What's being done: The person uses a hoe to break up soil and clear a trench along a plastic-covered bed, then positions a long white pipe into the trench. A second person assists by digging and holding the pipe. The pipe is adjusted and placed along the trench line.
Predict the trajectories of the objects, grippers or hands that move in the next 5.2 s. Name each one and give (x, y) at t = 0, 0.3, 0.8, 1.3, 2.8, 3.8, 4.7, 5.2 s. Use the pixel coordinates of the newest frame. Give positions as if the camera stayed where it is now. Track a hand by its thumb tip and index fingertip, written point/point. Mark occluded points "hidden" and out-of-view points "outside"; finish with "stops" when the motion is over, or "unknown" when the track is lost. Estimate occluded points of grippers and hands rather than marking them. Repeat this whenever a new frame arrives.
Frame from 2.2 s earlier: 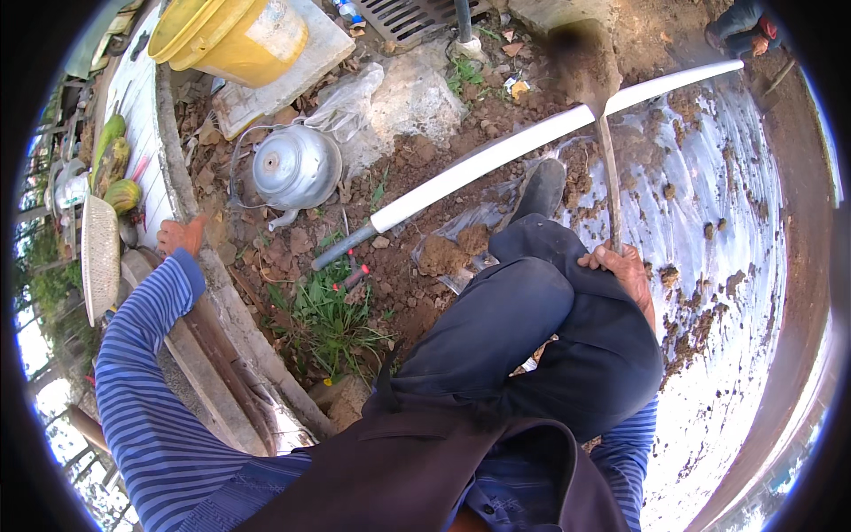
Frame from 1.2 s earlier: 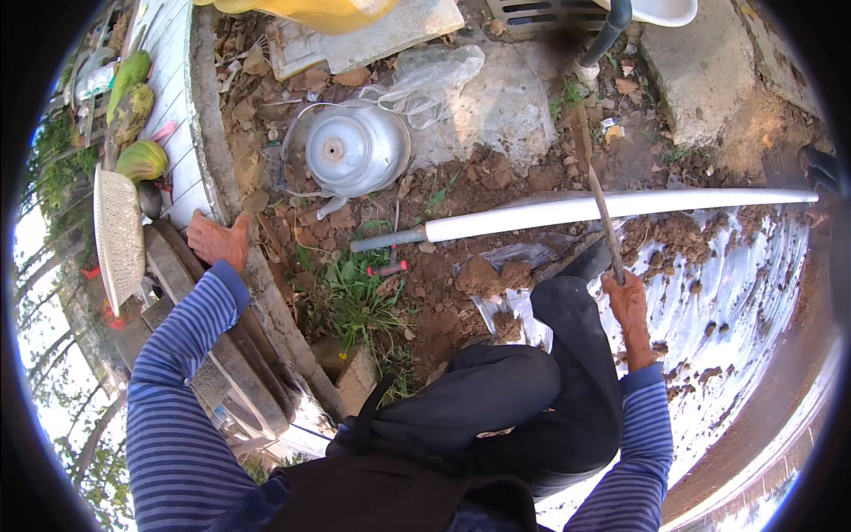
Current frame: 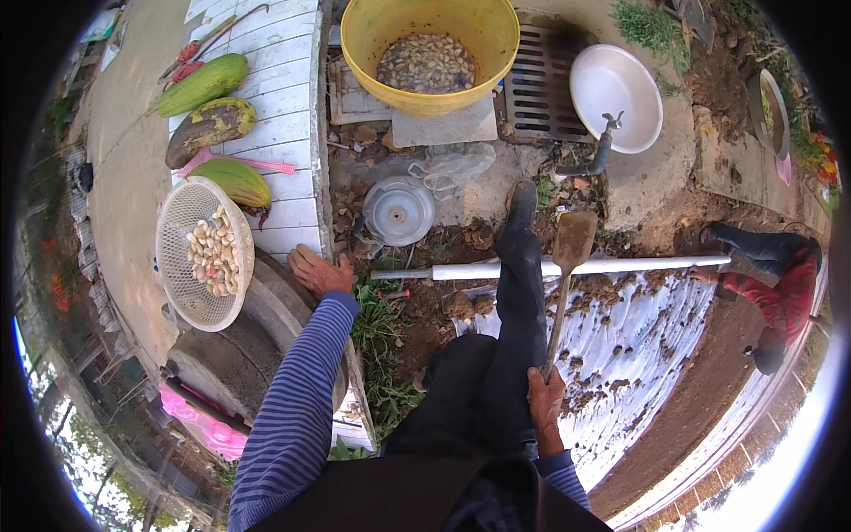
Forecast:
small rusty hand spade: (564, 290) (593, 207) (571, 185) (575, 184) (626, 293) (579, 347) (620, 340) (696, 334)
left hand: (340, 255)/(298, 245) (335, 266)/(298, 252) (333, 274)/(298, 260) (343, 273)/(296, 261) (512, 337)/(489, 300) (297, 227)/(298, 226) (483, 136)/(473, 134) (617, 53)/(613, 48)
right hand: (536, 366)/(538, 375) (569, 296)/(573, 307) (587, 270)/(594, 275) (584, 263)/(591, 269) (609, 343)/(610, 354) (546, 379)/(535, 386) (598, 367)/(588, 370) (687, 343)/(683, 346)

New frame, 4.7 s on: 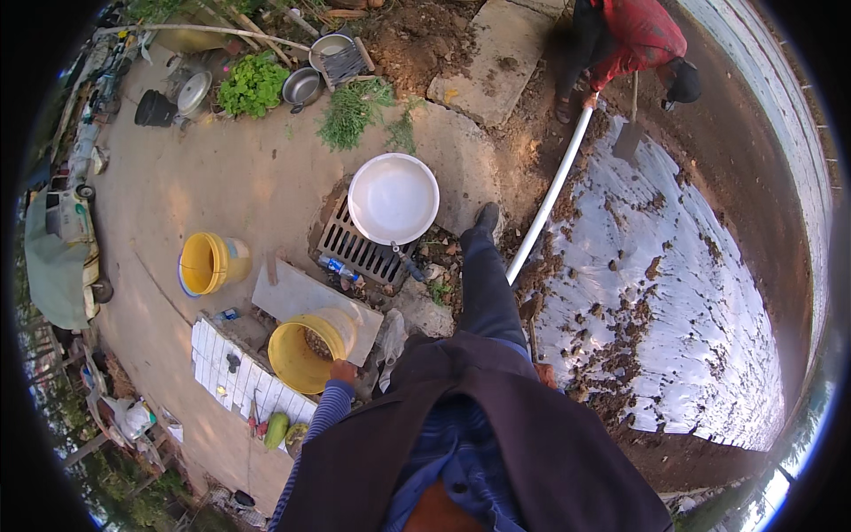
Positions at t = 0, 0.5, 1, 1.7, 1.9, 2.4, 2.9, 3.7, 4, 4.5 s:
small rusty hand spade: (532, 332) (582, 257) (577, 237) (519, 270) (523, 264) (567, 208) (561, 193) (557, 226) (549, 221) (570, 214)
long white pipe-like roll of plastic film: (521, 255) (521, 255) (521, 255) (521, 255) (521, 255) (521, 255) (521, 255) (521, 255) (521, 255) (522, 204)
left hand: (356, 371)/(354, 372) (330, 293)/(326, 297) (401, 171)/(390, 173) (474, 85)/(464, 74) (494, 98)/(475, 81) (488, 78)/(484, 71) (502, 77)/(501, 70) (478, 91)/(479, 91) (493, 159)/(493, 159) (546, 168)/(555, 170)
right hand: (527, 365)/(529, 368) (573, 280)/(569, 289) (557, 247)/(551, 252) (499, 250)/(494, 253) (503, 251)/(496, 252) (539, 192)/(531, 190) (535, 181)/(526, 180) (534, 223)/(537, 233) (539, 219)/(538, 227) (561, 208)/(565, 217)

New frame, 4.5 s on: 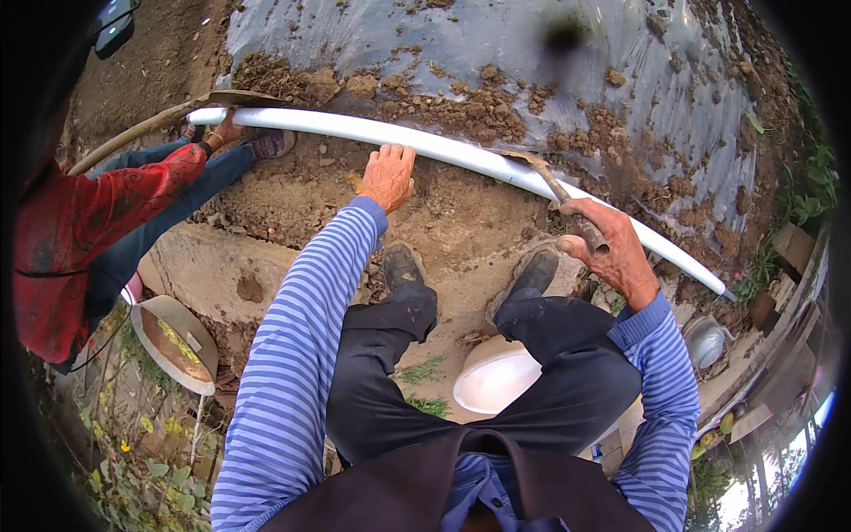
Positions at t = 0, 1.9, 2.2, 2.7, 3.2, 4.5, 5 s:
small rusty hand spade: (558, 193) (562, 163) (566, 167) (588, 169) (584, 176) (564, 169) (527, 147)
left hand: (408, 180)/(406, 157) (401, 137)/(407, 129) (399, 139)/(406, 130) (399, 141)/(406, 132) (398, 141)/(406, 132) (399, 141)/(405, 135) (404, 151)/(407, 138)
right hand: (555, 246)/(566, 203) (553, 145)/(564, 168) (557, 151)/(556, 169) (585, 157)/(581, 176) (585, 172)/(577, 180) (564, 154)/(558, 169) (502, 131)/(515, 150)

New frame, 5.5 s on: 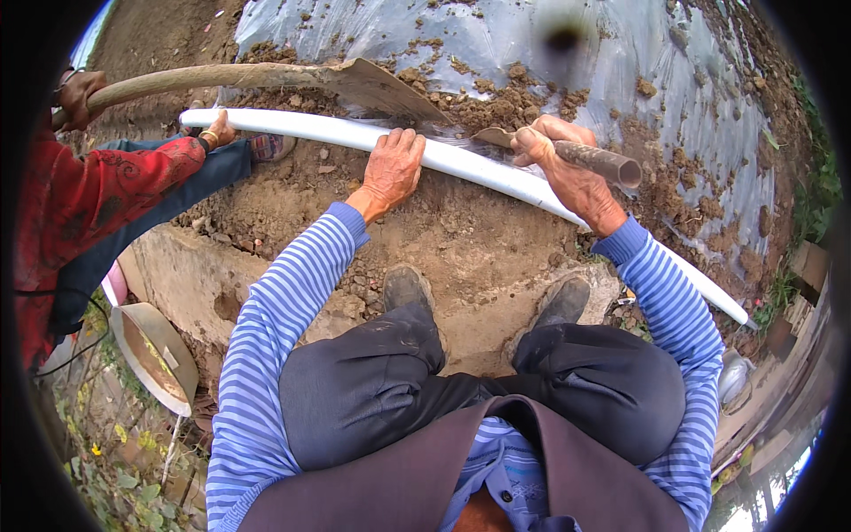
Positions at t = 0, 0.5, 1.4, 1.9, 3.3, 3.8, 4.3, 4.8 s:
small rusty hand spade: (548, 146) (537, 159) (628, 173) (660, 194) (645, 244) (647, 241) (647, 238) (620, 148)
long white pipe-like roll of plastic film: (485, 172) (472, 164) (492, 168) (506, 175) (490, 188) (491, 188) (483, 185) (424, 164)
left hand: (416, 161)/(419, 139) (416, 168)/(417, 143) (419, 162)/(417, 141) (418, 162)/(416, 139) (401, 164)/(414, 144) (410, 174)/(423, 152) (460, 194)/(473, 164) (463, 189)/(474, 167)
right hand: (515, 128)/(533, 150) (504, 145)/(516, 155) (636, 170)/(623, 189) (661, 176)/(651, 192) (615, 250)/(615, 237) (614, 247)/(615, 233) (614, 251)/(617, 230) (606, 156)/(614, 122)

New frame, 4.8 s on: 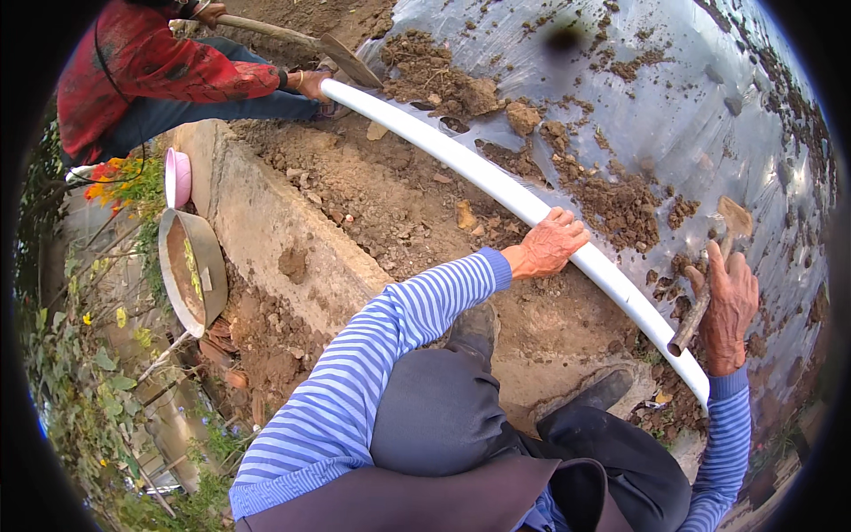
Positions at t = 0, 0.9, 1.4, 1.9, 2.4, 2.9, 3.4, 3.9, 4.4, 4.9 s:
small rusty hand spade: (711, 273) (639, 232) (613, 228) (633, 242) (665, 281) (655, 261) (677, 294) (674, 328) (714, 365) (670, 458)
long white pipe-like roll of plastic film: (539, 215) (559, 234) (560, 234) (558, 231) (564, 237) (558, 241) (566, 255) (566, 260) (574, 275) (620, 334)
left hand: (563, 252)/(582, 237) (568, 250)/(583, 235) (577, 252)/(585, 239) (575, 254)/(586, 241) (574, 251)/(585, 237) (569, 257)/(583, 244) (562, 260)/(580, 247) (559, 263)/(576, 249) (550, 267)/(571, 253) (530, 284)/(554, 266)
right hand: (698, 275)/(715, 248) (663, 306)/(669, 298) (646, 258)/(663, 266) (662, 274)/(678, 285) (688, 312)/(699, 324) (684, 303)/(698, 313) (701, 354)/(709, 362) (699, 373)/(708, 382) (724, 401)/(730, 413) (634, 447)/(622, 451)

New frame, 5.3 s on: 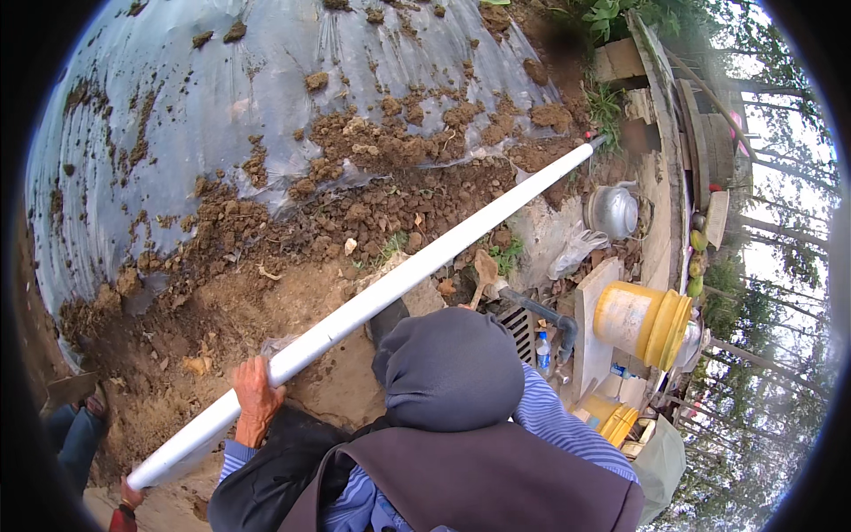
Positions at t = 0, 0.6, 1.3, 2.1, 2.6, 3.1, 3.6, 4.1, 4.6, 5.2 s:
small rusty hand spade: (481, 286) (479, 280) (442, 255) stops
long white pipe-like roll of plastic film: (399, 281) (402, 280) (367, 306) (245, 362) (232, 373) (284, 351) (329, 272) (304, 276) (316, 266) (284, 297)
left hand: (276, 388)/(264, 365) (266, 396)/(257, 372) (272, 394)/(259, 372) (230, 406)/(218, 391) (201, 427)/(187, 409) (170, 450)/(158, 439) (141, 441)/(129, 423) (143, 430)/(133, 411) (143, 420)/(135, 401) (155, 420)/(145, 407)
right hand: (453, 305)/(453, 310) (454, 309)/(456, 314) (521, 204)/(497, 204) (480, 160)/(464, 172) (500, 172)/(472, 176) (456, 242)/(424, 235) (352, 257)/(326, 260) (330, 245)/(313, 260) (330, 247)/(315, 259) (398, 257)/(405, 255)

